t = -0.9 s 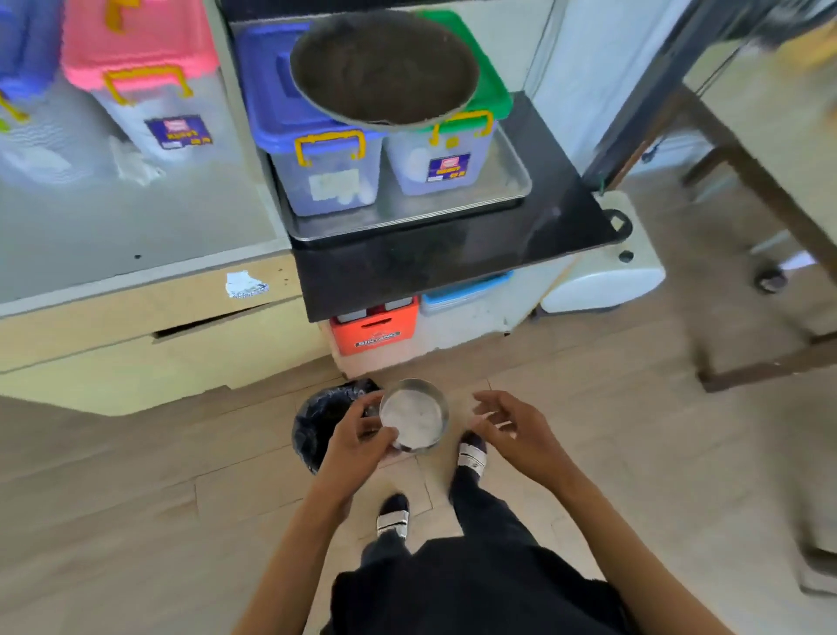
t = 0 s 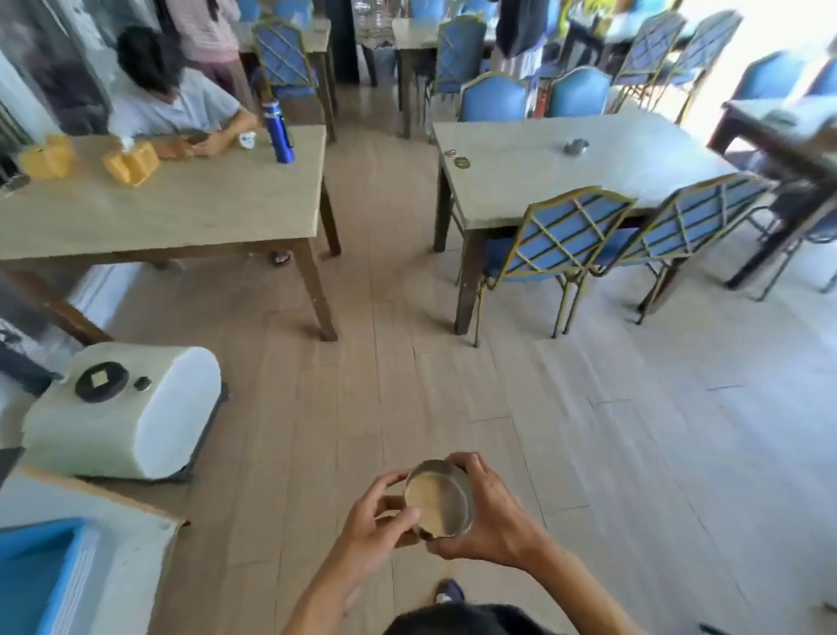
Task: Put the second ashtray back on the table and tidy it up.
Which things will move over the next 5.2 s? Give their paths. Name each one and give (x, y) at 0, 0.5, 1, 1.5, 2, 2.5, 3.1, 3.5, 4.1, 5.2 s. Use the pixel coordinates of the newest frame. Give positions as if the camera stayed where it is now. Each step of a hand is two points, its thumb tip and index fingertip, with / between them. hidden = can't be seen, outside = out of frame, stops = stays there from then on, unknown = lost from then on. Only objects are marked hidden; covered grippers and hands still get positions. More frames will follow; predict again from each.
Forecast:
round metal ashtray: (438, 499) (621, 387) (689, 290) (730, 234) (699, 180) (665, 154) (646, 146) (621, 149) (601, 148) (586, 141)
left hand: (420, 512)/(414, 480) (548, 375)/(550, 375) (643, 279)/(646, 282) (679, 225)/(682, 228) (659, 180)/(660, 181) (623, 165)/(624, 167) (614, 154)/(611, 158) (597, 149)/(591, 151) (581, 145)/(574, 143) (572, 145)/(562, 145)
right hand: (425, 547)/(442, 461) (600, 405)/(640, 376) (660, 304)/(700, 276) (712, 245)/(737, 225) (690, 190)/(703, 171) (659, 159)/(666, 149) (644, 153)/(648, 140) (621, 155)/(621, 145) (601, 155)/(605, 144) (587, 148)/(593, 140)

